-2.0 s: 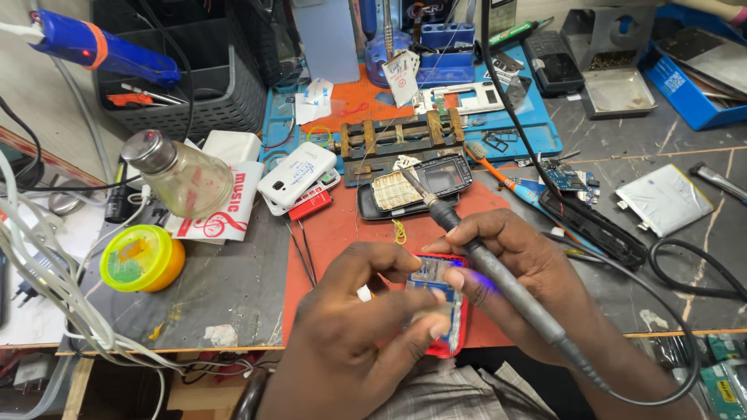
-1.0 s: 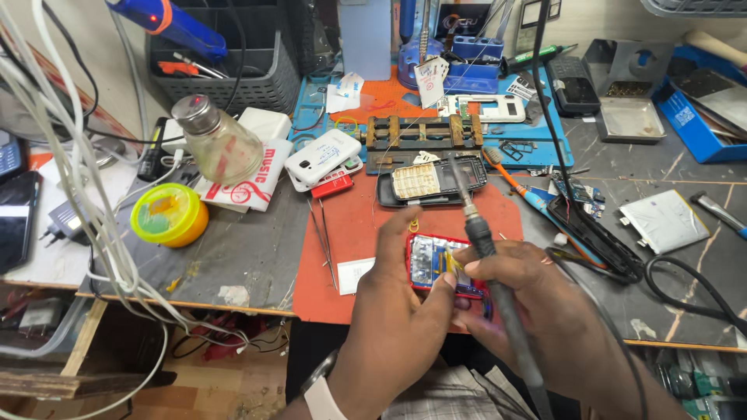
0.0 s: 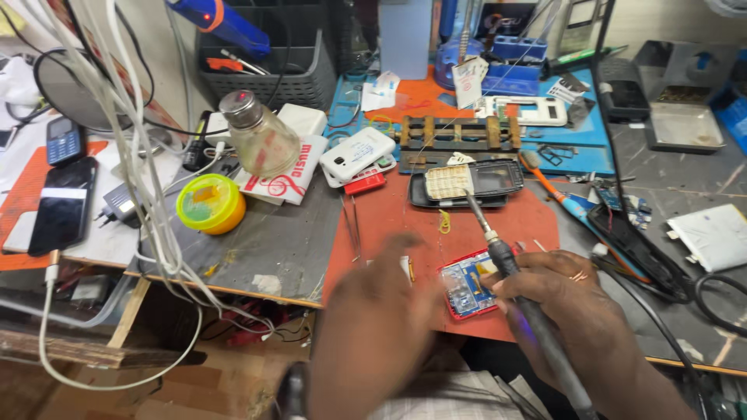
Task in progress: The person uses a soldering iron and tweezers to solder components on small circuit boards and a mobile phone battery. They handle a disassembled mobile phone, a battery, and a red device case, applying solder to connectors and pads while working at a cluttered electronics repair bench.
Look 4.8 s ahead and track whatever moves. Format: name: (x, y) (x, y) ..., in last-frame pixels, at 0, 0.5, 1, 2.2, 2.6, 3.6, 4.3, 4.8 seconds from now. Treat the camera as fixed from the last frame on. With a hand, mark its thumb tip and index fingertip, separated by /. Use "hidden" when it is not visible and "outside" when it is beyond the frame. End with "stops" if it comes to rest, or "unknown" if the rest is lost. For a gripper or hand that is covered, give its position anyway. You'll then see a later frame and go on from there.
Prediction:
soldering iron: (519, 294) (520, 290) (520, 284) (521, 284) (517, 282) (578, 298) (520, 263) (558, 278)
red phone case with blue circuit board: (473, 286) (471, 280) (472, 275) (475, 273) (474, 270) (482, 269) (470, 277) (483, 279)
black tweezers: (353, 228) (340, 248) (358, 209) (405, 275) (420, 295) stops
left hand: (445, 285)/(411, 242) (341, 231)/(341, 208) (376, 214)/(385, 214) (445, 272)/(437, 268) (456, 277)/(441, 271) (453, 274)/(446, 272) (446, 279)/(442, 277) (446, 278)/(439, 277)
right hand: (501, 300)/(499, 287) (498, 295)/(500, 279) (497, 291)/(499, 273) (499, 295)/(501, 272) (500, 296)/(502, 275) (564, 307)/(570, 272) (487, 265)/(496, 228) (525, 276)/(536, 246)

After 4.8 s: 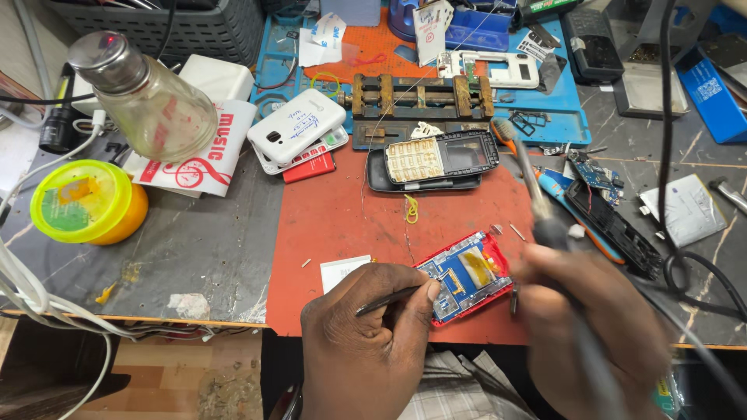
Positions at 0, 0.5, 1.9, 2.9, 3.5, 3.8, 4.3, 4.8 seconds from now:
soldering iron: (570, 292) (597, 340) (558, 360) (555, 357) (554, 360) (556, 362) (560, 364) (564, 365)
black tweezers: (394, 296) (395, 293) (389, 285) (391, 287) (388, 291) (386, 293) (385, 295) (379, 301)
right hand: (528, 287)/(543, 250) (576, 333)/(607, 302) (571, 383)/(564, 337) (549, 367)/(554, 334) (547, 368)/(549, 336) (554, 377)/(554, 338) (552, 373)/(561, 334) (556, 373)/(567, 340)

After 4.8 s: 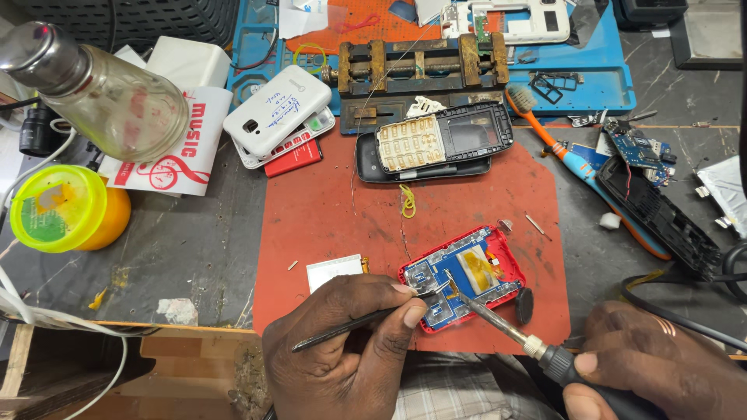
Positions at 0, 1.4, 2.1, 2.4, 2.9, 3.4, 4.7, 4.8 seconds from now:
soldering iron: (579, 379) (626, 397) (583, 351) (586, 343) (614, 333) (626, 344) (635, 346) (638, 347)
black tweezers: (354, 323) (312, 319) (146, 274) (204, 238) (220, 234) (236, 231) stops
small white battery with orange connector: (334, 271) (334, 271) (334, 271) (334, 271) (334, 271) (334, 291) (425, 292) (429, 293)
left hand: (417, 304)/(405, 298) (366, 303)/(357, 293) (207, 270)/(202, 249) (236, 246)/(205, 212) (286, 276)/(238, 223) (332, 323)/(309, 278) (420, 331)/(414, 270) (422, 330)/(419, 278)
right hand: (570, 386)/(583, 353) (583, 368)/(606, 349) (558, 332)/(572, 304) (570, 334)/(585, 307) (615, 314)/(593, 308) (594, 325)/(621, 297) (588, 334)/(619, 305) (594, 336)/(624, 304)

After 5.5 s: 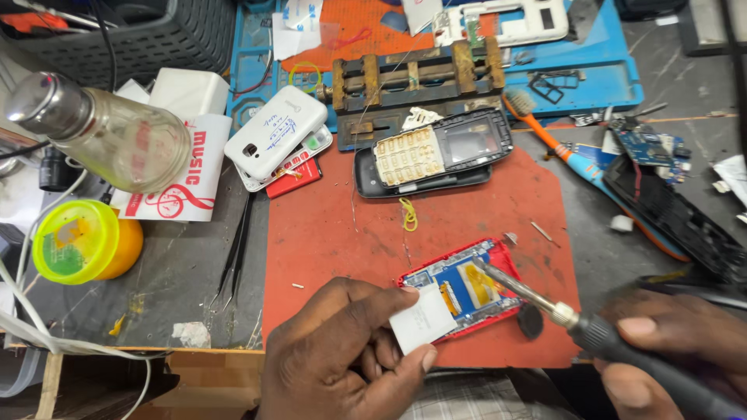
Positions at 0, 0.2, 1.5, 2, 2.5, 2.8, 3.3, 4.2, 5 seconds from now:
soldering iron: (633, 356) (637, 363) (624, 385) (610, 385) (613, 385) (610, 383) (617, 388) (569, 306) (575, 322)
small white battery with orange connector: (423, 318) (421, 318) (420, 313) (419, 312) (419, 312) (418, 312) (420, 309) (420, 378) (252, 208)
left hand: (422, 349)/(411, 296) (422, 351)/(413, 292) (424, 342)/(411, 295) (424, 342)/(410, 292) (425, 342)/(412, 292) (424, 341)/(410, 291) (425, 340)/(411, 289) (417, 408)/(401, 361) (270, 228)/(228, 207)
right hand: (610, 339)/(603, 310) (628, 326)/(606, 352) (656, 360)/(622, 386) (641, 385)/(617, 369) (643, 368)/(616, 373) (650, 383)/(620, 356) (639, 354)/(626, 378) (576, 320)/(536, 324) (575, 326)/(544, 313)

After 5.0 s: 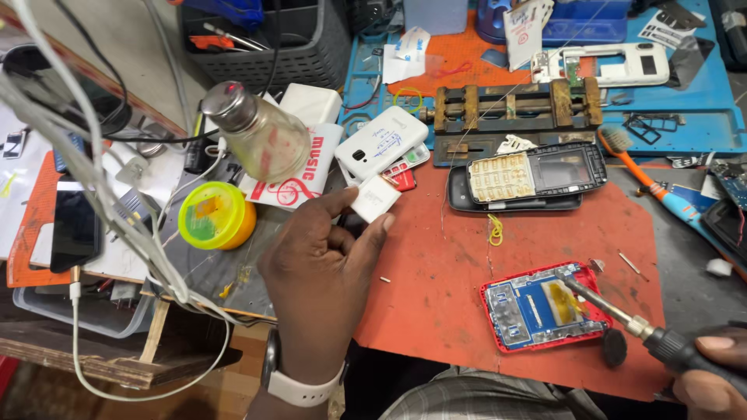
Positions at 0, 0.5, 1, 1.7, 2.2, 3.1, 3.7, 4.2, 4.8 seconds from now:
soldering iron: (677, 352) (671, 357) (673, 358) (689, 366) (716, 381) outside (735, 367) (725, 367) (727, 368)
small white battery with orange connector: (375, 199) (380, 203) (385, 201) (490, 300) (509, 316) stops
left hand: (385, 218)/(354, 196) (393, 227)/(358, 206) (399, 223)/(361, 206) (487, 336)/(456, 282) (515, 349)/(487, 306) (507, 350)/(499, 308) (508, 350)/(499, 308) (507, 350)/(499, 306) (507, 348)/(501, 302)
right hand: (678, 355)/(640, 340) (665, 353)/(644, 335) (655, 350)/(646, 329) (665, 356)/(679, 329) (682, 365)/(703, 340) (693, 359)/(722, 324) (685, 349)/(705, 325) (672, 347)/(701, 325) (675, 347)/(699, 328)

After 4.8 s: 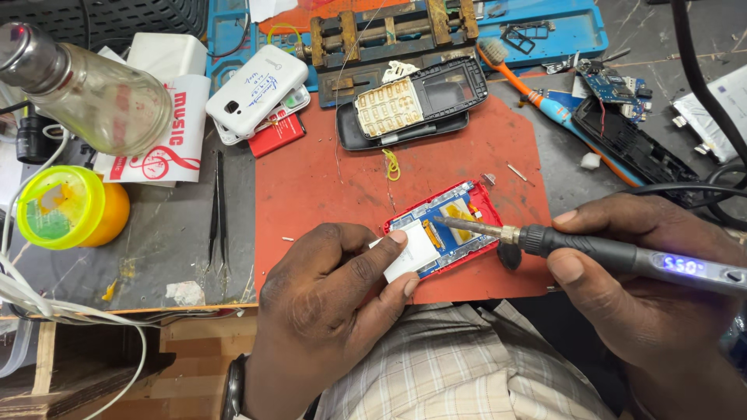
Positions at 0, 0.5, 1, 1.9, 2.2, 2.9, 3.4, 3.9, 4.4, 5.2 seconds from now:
soldering iron: (601, 252) (603, 255) (594, 261) (588, 264) (595, 265) (583, 268) (587, 265) (584, 264) (585, 265) (590, 267)
right hand: (558, 244)/(577, 221) (567, 252)/(587, 222) (558, 270)/(577, 233) (549, 262)/(563, 230) (556, 266)/(569, 227) (543, 266)/(555, 231) (546, 258)/(559, 225) stops

